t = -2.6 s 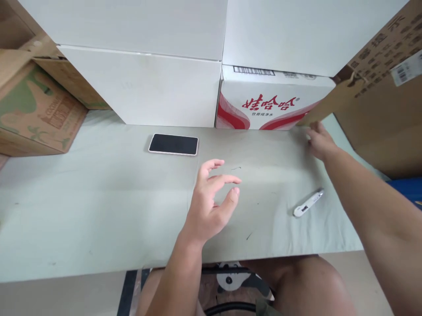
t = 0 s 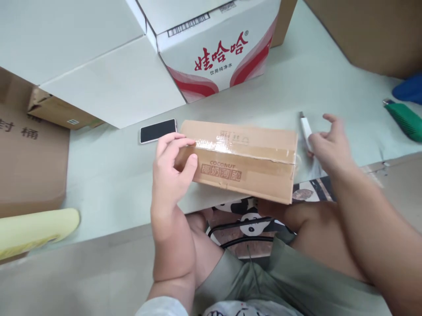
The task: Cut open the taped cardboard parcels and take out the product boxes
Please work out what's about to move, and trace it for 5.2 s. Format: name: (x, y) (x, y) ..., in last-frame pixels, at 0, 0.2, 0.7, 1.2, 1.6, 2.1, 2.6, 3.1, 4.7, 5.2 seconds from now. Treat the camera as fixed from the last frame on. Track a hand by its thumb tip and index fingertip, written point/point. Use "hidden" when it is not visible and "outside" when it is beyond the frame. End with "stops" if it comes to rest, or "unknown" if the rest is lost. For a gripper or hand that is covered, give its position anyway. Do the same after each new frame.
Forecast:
cardboard parcel printed COCONUT: (241, 160) (243, 165) (249, 175) (248, 174) (248, 173) (245, 174) (239, 171) (244, 182) (248, 189) (228, 182)
white utility knife: (307, 133) (335, 118) (362, 128) (273, 235) (262, 241) (272, 198) (279, 167) (285, 140) hidden hidden
white product box with chocolate picture: hidden hidden hidden hidden hidden hidden hidden (231, 204) (231, 204) (234, 176)
left hand: (190, 154)/(194, 145) (192, 161)/(194, 157) (210, 182)/(201, 158) (210, 183)/(201, 158) (210, 182)/(202, 156) (207, 182)/(195, 155) (182, 160)/(179, 168) (151, 165)/(173, 169) (187, 203)/(187, 205) (155, 191)/(152, 205)
right hand: (310, 140)/(323, 116) (323, 140)/(337, 108) (392, 145)/(376, 139) (250, 218)/(250, 212) (242, 209)/(235, 210) unknown

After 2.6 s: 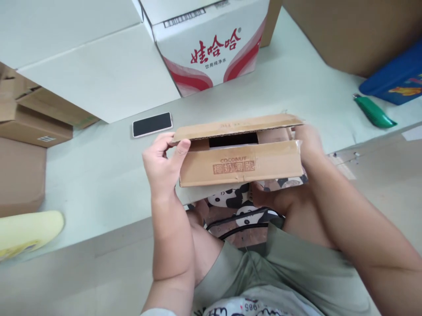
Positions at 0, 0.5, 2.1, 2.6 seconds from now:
cardboard parcel printed COCONUT: (239, 154) (245, 160) (245, 168) (211, 172)
white utility knife: (274, 131) (281, 115) hidden hidden
white product box with chocolate picture: hidden (238, 174) (238, 174) (234, 159)
left hand: (188, 137)/(182, 151) (161, 139)/(177, 151) (196, 177)/(194, 181) (163, 167)/(162, 180)
right hand: (283, 130)/(287, 129) (278, 181)/(274, 150) (289, 176)/(263, 168) (254, 167)/(238, 147)

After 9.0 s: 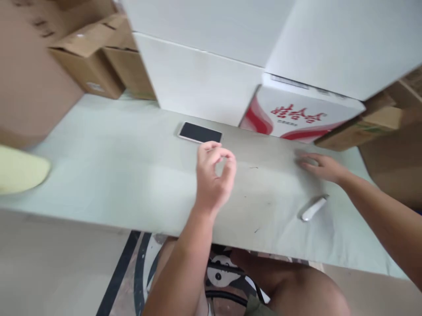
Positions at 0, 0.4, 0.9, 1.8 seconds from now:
plain-topped taped cardboard parcel: (131, 66) (131, 66) (130, 86) (130, 132)
left hand: (228, 158)/(233, 163) (156, 165)/(161, 174) (95, 161)/(104, 166) (55, 169)/(43, 162)
right hand: (299, 163)/(297, 158) (203, 142)/(200, 134) unknown

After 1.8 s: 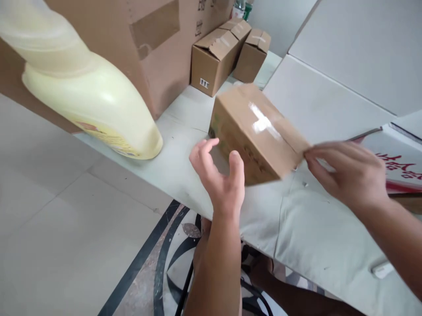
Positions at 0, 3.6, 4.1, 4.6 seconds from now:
plain-topped taped cardboard parcel: (256, 133) outside outside outside
left hand: (234, 154)/(224, 145) outside outside/(391, 220) outside/(415, 239)

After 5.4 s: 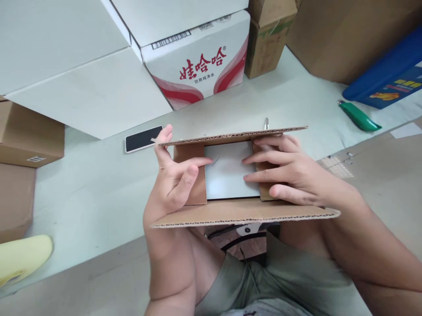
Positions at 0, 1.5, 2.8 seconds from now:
plain-topped taped cardboard parcel: (237, 178) (228, 183) (209, 171)
pale teal product box: (229, 171) (229, 171) (208, 160)
left hand: (194, 170)/(204, 166) (170, 193)/(171, 183) (178, 170)/(169, 173)

